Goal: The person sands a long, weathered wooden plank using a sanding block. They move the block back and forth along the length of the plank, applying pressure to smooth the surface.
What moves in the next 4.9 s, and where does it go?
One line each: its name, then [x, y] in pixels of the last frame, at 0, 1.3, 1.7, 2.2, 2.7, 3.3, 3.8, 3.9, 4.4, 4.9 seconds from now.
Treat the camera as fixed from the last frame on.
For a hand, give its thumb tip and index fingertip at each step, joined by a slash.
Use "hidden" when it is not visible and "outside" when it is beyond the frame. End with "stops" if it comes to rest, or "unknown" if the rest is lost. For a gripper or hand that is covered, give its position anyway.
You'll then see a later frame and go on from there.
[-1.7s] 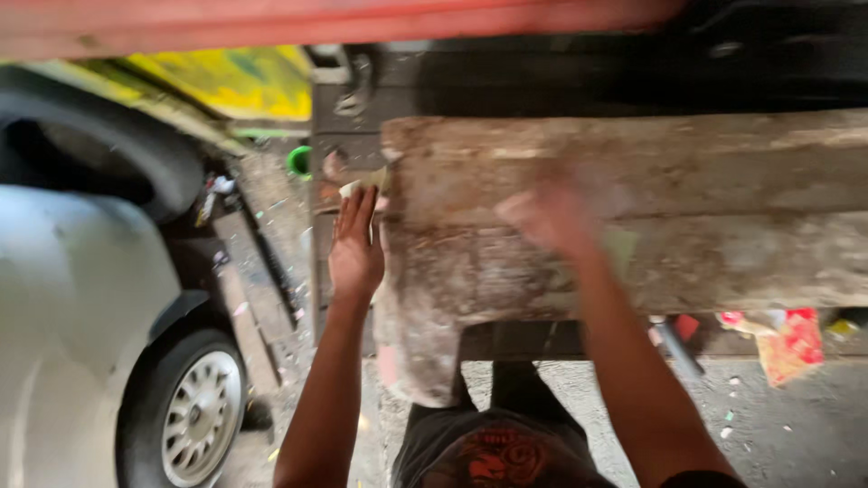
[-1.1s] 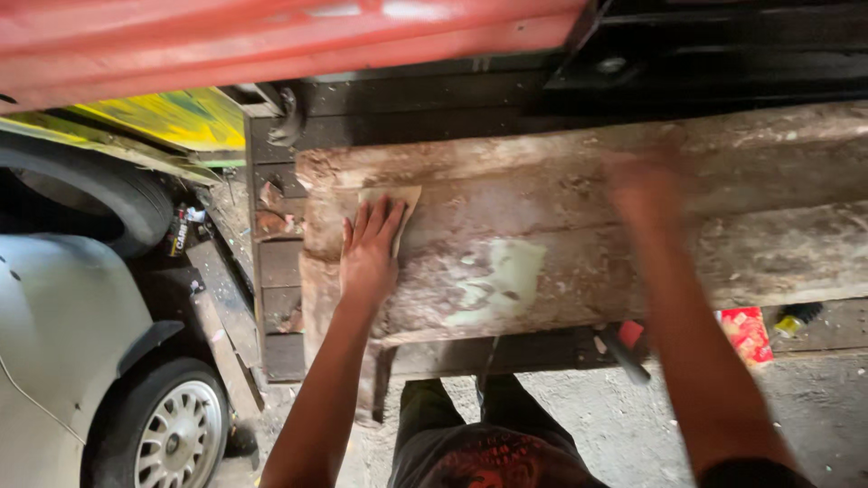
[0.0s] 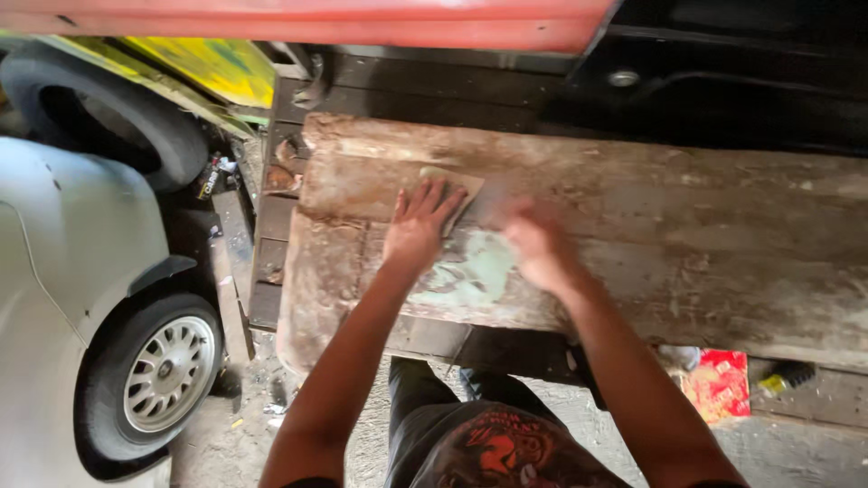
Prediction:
folded beige sandpaper: [449, 197] [322, 196] [336, 219] [326, 166] [285, 109] [328, 125] [398, 170] [385, 177] [348, 236] [364, 265]
left hand: [432, 228]/[457, 188] [356, 223]/[361, 193] [326, 226]/[343, 184] [320, 211]/[312, 169] [299, 140]/[290, 117] [349, 155]/[335, 119] [373, 198]/[394, 157] [374, 212]/[396, 171] [351, 278]/[342, 239] [365, 296]/[359, 255]
right hand: [509, 238]/[508, 232] [430, 198]/[455, 175] [429, 200]/[453, 178] [430, 203]/[455, 182] [431, 201]/[455, 181] [425, 198]/[453, 175] [427, 194]/[453, 173] [425, 196]/[449, 175] [422, 202]/[444, 182] [423, 273]/[430, 230]

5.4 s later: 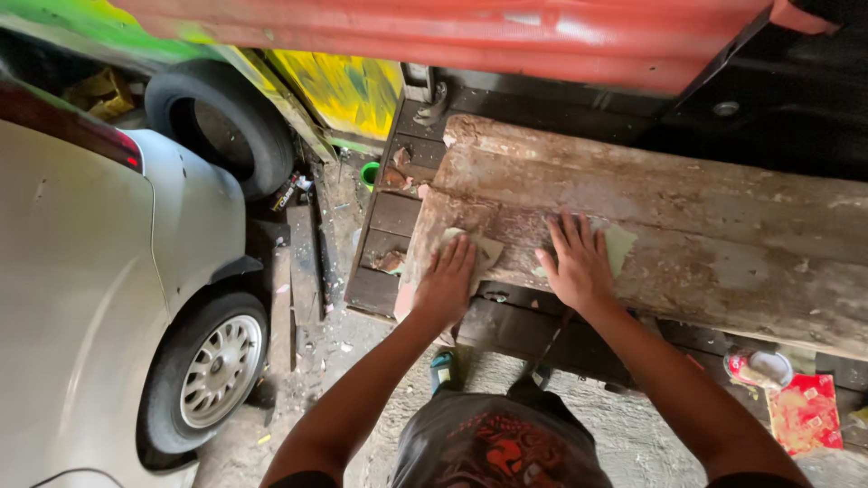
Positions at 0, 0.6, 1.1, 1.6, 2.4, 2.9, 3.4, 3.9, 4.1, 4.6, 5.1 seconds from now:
folded beige sandpaper: [471, 253] [485, 210] [482, 221] [492, 241] [480, 245] [494, 226] [503, 210] [490, 224] [493, 204] [474, 212] [450, 216]
left hand: [468, 273]/[474, 234] [468, 241]/[475, 206] [473, 248]/[485, 211] [498, 255]/[506, 219] [489, 265]/[502, 226] [494, 253]/[502, 216] [494, 242]/[501, 209] [496, 241]/[499, 210] [493, 236]/[497, 204] [460, 241]/[463, 207] [449, 246]/[446, 210]
right hand: [538, 251]/[552, 218] [536, 250]/[552, 219] [536, 242]/[553, 213] [536, 238]/[552, 211] [538, 245]/[550, 220] [541, 244]/[551, 222] [543, 242]/[555, 216] [545, 236]/[564, 212] [546, 237]/[562, 212] [547, 238]/[560, 216] [490, 227]/[505, 198]

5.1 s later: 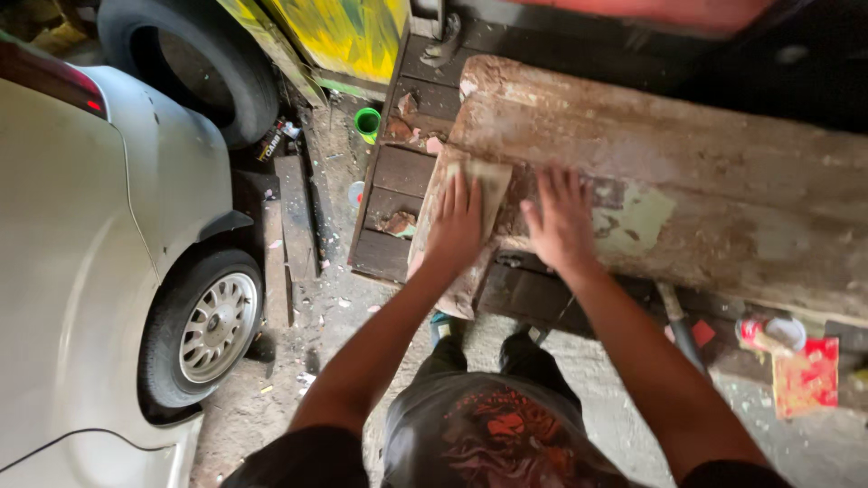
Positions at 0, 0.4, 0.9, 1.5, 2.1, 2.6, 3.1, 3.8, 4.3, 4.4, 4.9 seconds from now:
folded beige sandpaper: [477, 188] [468, 164] [472, 186] [468, 180] [488, 164] [487, 203] [479, 232] [492, 296] [496, 284] [501, 264] [500, 258]
left hand: [477, 222]/[473, 182] [471, 209]/[458, 161] [472, 221]/[464, 175] [469, 213]/[457, 173] [486, 200]/[484, 152] [484, 237]/[482, 191] [474, 267]/[478, 222] [488, 320]/[487, 277] [502, 306]/[494, 264] [504, 288]/[495, 248] [502, 290]/[492, 251]
right hand: [526, 203]/[544, 169] [514, 205]/[532, 163] [512, 209]/[525, 168] [515, 203]/[529, 163] [515, 207]/[529, 168] [519, 207]/[532, 169] [528, 201]/[536, 171] [589, 215]/[613, 186] [563, 237]/[587, 198] stops

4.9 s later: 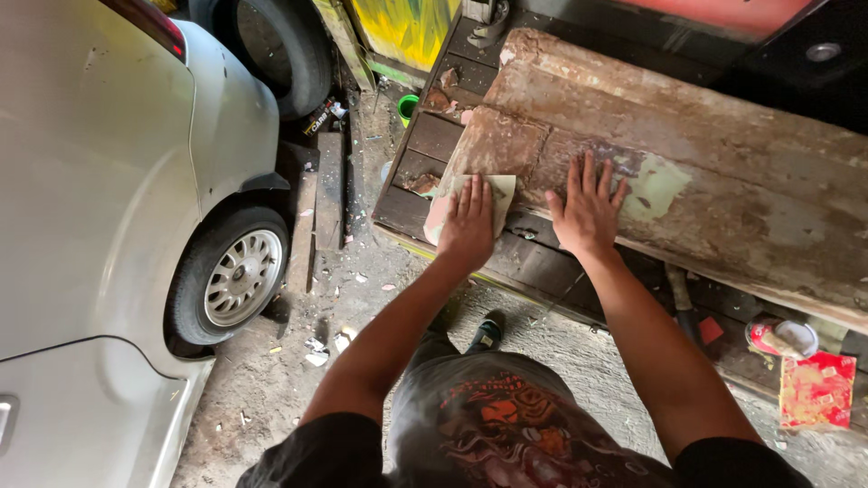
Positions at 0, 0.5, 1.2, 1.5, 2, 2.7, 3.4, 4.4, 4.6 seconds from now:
folded beige sandpaper: [486, 198] [489, 209] [494, 205] [490, 219] [486, 223] [494, 189] [481, 231] [489, 197] [488, 207]
left hand: [483, 229]/[479, 191] [491, 239]/[488, 201] [496, 230]/[494, 194] [490, 242]/[493, 204] [485, 244]/[488, 208] [492, 221]/[489, 181] [485, 266]/[484, 212] [488, 227]/[484, 188] [488, 229]/[487, 191]

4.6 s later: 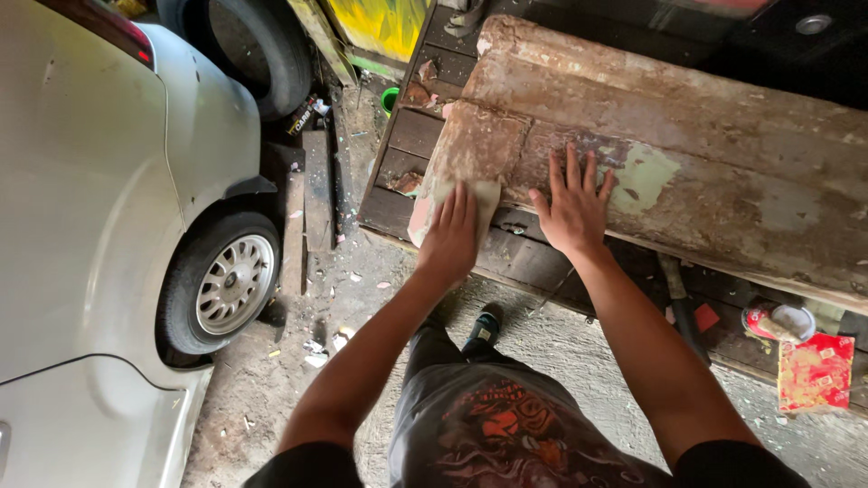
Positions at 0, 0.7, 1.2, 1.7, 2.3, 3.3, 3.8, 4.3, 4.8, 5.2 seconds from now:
folded beige sandpaper: [469, 203] [501, 154] [516, 133] [516, 127] [482, 177] [458, 226] [443, 240] [451, 207] [442, 180] [454, 173]
left hand: [471, 227]/[467, 187] [500, 185]/[501, 143] [514, 171]/[514, 122] [512, 158]/[518, 113] [486, 210]/[482, 165] [464, 254]/[455, 217] [455, 264]/[437, 222] [455, 229]/[445, 192] [441, 207]/[436, 173] [455, 194]/[449, 160]
right hand: [532, 190]/[554, 152] [532, 192]/[554, 153] [534, 191]/[556, 152] [537, 192]/[558, 152] [531, 191]/[551, 156] [498, 196]/[504, 160] [494, 193]/[500, 159] [497, 181]/[507, 148] [497, 174]/[509, 144] [477, 148]/[498, 116]

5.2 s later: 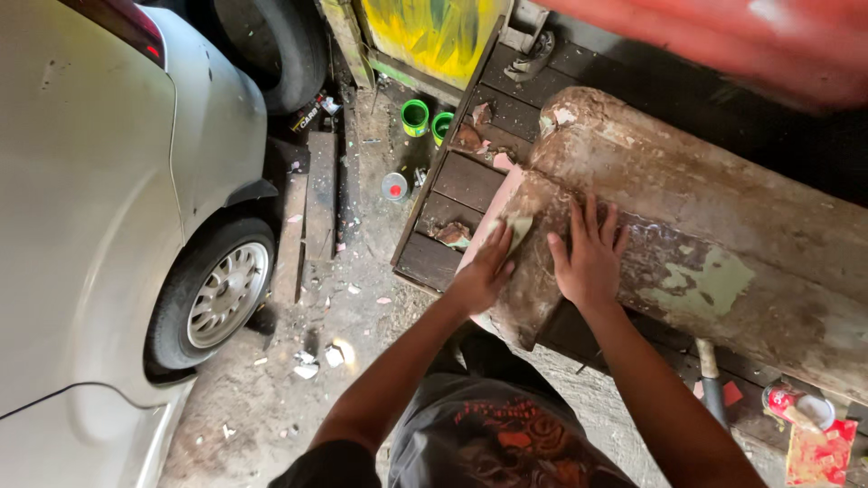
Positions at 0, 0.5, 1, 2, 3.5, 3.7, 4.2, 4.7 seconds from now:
folded beige sandpaper: [511, 235] [527, 209] [524, 223] [517, 217] [521, 201] [528, 211] [515, 221] [547, 194]
left hand: [510, 256]/[507, 219] [530, 230]/[531, 191] [528, 246]/[534, 204] [505, 244]/[518, 208] [532, 218]/[531, 187] [525, 224]/[523, 191] [519, 245]/[517, 208] [554, 221]/[563, 185]
right hand: [550, 225]/[572, 190] [553, 213]/[591, 176] [559, 212]/[603, 184] [572, 209]/[601, 188] [569, 217]/[600, 194] [566, 207]/[593, 187] [566, 202]/[593, 182] [583, 231]/[634, 216]

